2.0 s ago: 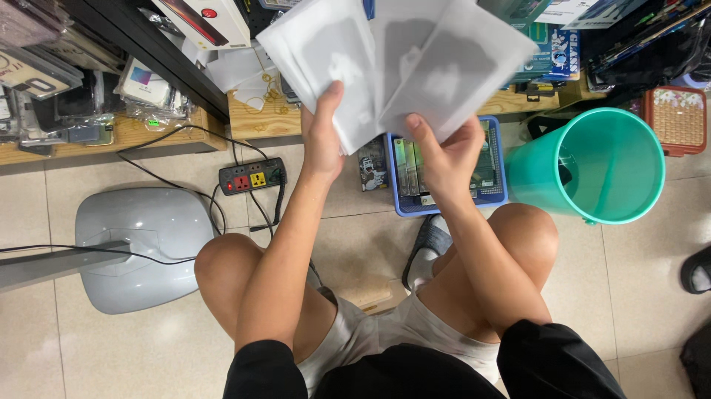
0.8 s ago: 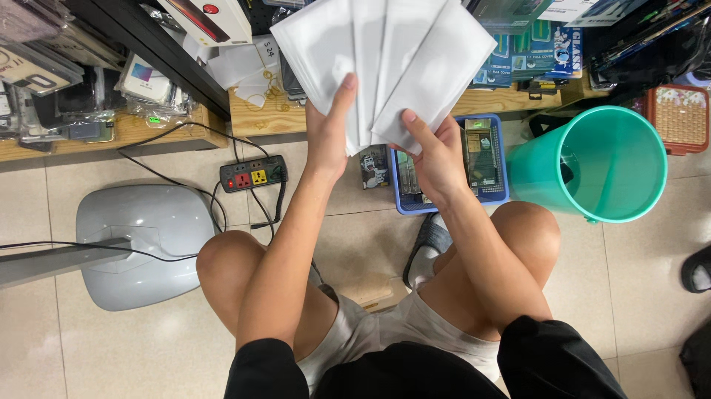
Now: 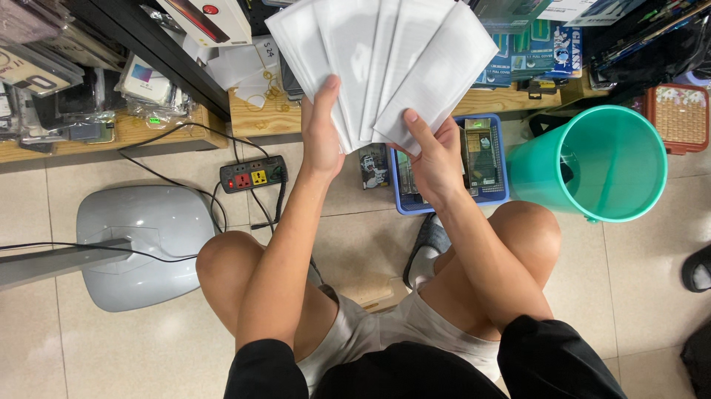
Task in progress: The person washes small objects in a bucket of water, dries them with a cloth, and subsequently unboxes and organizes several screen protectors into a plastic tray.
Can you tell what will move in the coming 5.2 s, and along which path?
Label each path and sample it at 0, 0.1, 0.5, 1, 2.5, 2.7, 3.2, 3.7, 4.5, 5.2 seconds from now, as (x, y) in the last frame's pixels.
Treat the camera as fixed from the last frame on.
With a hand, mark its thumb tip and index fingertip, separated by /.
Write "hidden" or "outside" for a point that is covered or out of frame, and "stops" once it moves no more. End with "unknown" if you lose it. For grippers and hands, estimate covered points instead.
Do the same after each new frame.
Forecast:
stack of white-sleeved screen protectors: (378, 69) (379, 66) (381, 66) (382, 67) (400, 148) (406, 148) (401, 94) (357, 105) (393, 108) (396, 114)
left hand: (332, 80)/(336, 59) (340, 77)/(339, 57) (331, 77)/(329, 52) (316, 73)/(322, 45) (369, 135)/(347, 152) (374, 127)/(356, 132) (378, 87)/(364, 80) (393, 97)/(353, 97) (427, 148)/(374, 47) (429, 165)/(388, 58)
right hand: (410, 112)/(410, 100) (412, 112)/(411, 98) (420, 109)/(425, 94) (425, 108)/(431, 93) (435, 137)/(440, 128) (437, 132)/(441, 133) (414, 114)/(419, 107) (369, 144)/(380, 108) (410, 109)/(384, 99) (400, 116)/(371, 113)

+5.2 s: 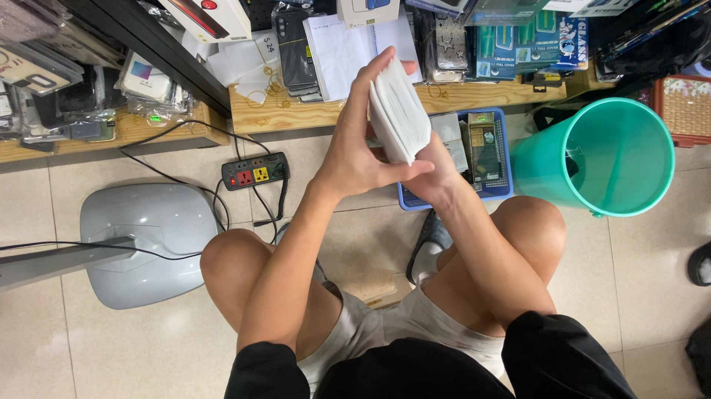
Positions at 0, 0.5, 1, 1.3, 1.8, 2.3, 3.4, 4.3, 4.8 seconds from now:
stack of white-sleeved screen protectors: (398, 111) (361, 114) (370, 115) (377, 114) (346, 95) (393, 114) (426, 155) (411, 142) (411, 162)
left hand: (431, 162)/(389, 54) (385, 130)/(351, 41) (387, 99)/(325, 42) (404, 109)/(336, 44) (363, 81)/(293, 37) (417, 124)/(341, 52) (408, 130)/(379, 89) (412, 132)/(390, 92) (413, 132)/(391, 93)
right hand: (401, 112)/(372, 109) (383, 178)/(363, 108) (373, 168)/(360, 156) (375, 162)/(361, 155) (370, 193)/(349, 137) (370, 167)/(403, 158) (425, 174)/(430, 177) (409, 174)/(428, 172) (425, 164)/(428, 168)

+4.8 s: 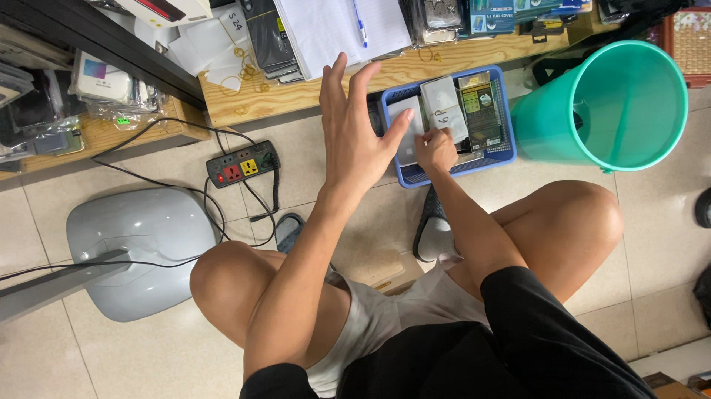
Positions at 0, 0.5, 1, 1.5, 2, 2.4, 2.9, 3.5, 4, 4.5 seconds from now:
single white protector sleeve: hidden (388, 77) (323, 84) (355, 87) (346, 100) (383, 122) (395, 123) (412, 141) (376, 135) (347, 51)
black glass screen protector: hidden hidden hidden (347, 72) (340, 79) (387, 101) (423, 70) (437, 66) outside (396, 87)
left hand: (408, 110)/(379, 67) (389, 89)/(332, 47) (313, 48)/(331, 53) (375, 76)/(378, 88) (367, 65)/(360, 84) (406, 106)/(398, 108) (416, 107)/(411, 105) (428, 130)/(428, 120) (393, 115)/(385, 114) (340, 47)/(355, 44)
right hand: (421, 136)/(424, 140) (407, 96)/(414, 112) (354, 157)/(364, 154) (364, 133)/(368, 150) (419, 92)/(398, 88) (408, 33)/(405, 57) outside/(449, 30) (490, 59)/outside outside (433, 41)/(364, 60)

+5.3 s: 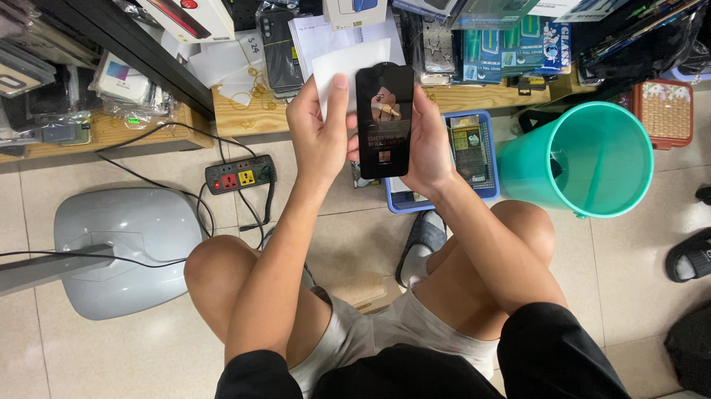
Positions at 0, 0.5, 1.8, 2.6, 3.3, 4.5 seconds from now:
single white protector sleeve: (347, 83) (346, 82) (344, 81) (343, 81) (360, 90) (354, 100)
black glass screen protector: (384, 121) (386, 119) (384, 120) (384, 120) (405, 94) (365, 96)
left hand: (344, 78)/(351, 94) (354, 80)/(349, 110) (352, 80)/(351, 102) (350, 81)/(350, 105) (338, 87)/(357, 77) (354, 80)/(347, 70)
right hand: (415, 88)/(360, 97) (418, 91)/(362, 96) (416, 92)/(369, 96) (417, 93)/(362, 94) (421, 99)/(399, 86) (391, 108)/(397, 82)

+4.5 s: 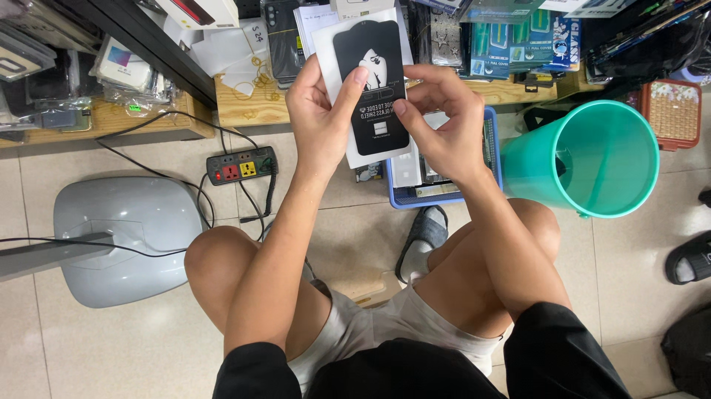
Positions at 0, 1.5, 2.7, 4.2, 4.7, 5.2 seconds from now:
single white protector sleeve: (361, 91) (362, 88) (405, 119) (407, 136) (390, 120) (389, 105)
black glass screen protector: (372, 88) (375, 89) (507, 52) (422, 99) (393, 106) hidden
left hand: (362, 70)/(355, 60) (366, 75)/(356, 67) (412, 119)/(412, 120) (409, 118)/(411, 124) (389, 97)/(388, 112) (401, 103)/(392, 54)
right hand: (398, 100)/(406, 74) (391, 104)/(410, 74) (556, 57)/(504, 7) (481, 73)/(423, 89) (448, 88)/(432, 84) (425, 93)/(424, 96)

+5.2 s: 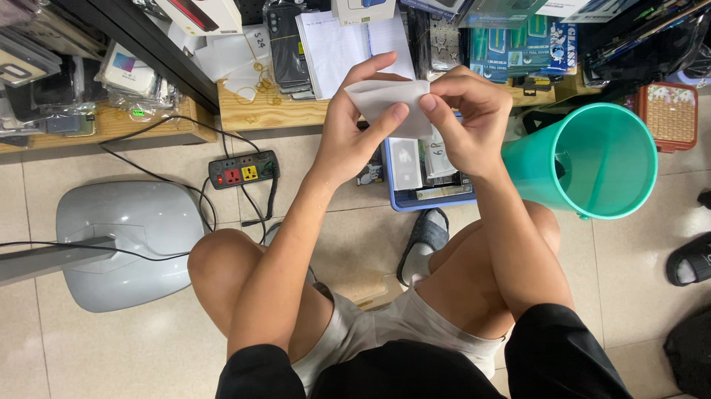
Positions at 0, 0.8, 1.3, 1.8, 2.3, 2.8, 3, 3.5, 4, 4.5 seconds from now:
single white protector sleeve: (391, 106) (408, 100) (386, 116) (375, 129) (381, 110) hidden hidden hidden hidden hidden
green and black retail box: hidden (498, 134) (498, 134) (483, 140) (499, 103) (417, 108) (420, 95) (433, 78) (433, 90) (429, 77)
left hand: (403, 104)/(394, 57) (364, 79)/(360, 59) (380, 106)/(377, 118) (361, 103)/(320, 56) (417, 129)/(383, 101) (392, 123)/(360, 155) (394, 122)/(362, 156) (409, 115)/(379, 147) (415, 118)/(383, 154) (413, 116)/(378, 155)
right hand: (426, 95)/(425, 98) (436, 104)/(429, 106) (454, 135)/(453, 132) (458, 180)/(481, 165) (413, 171)/(435, 136) (430, 152)/(448, 138) (431, 170)/(455, 149) (431, 169)/(456, 162) (422, 166)/(451, 161) (423, 158)/(443, 159)

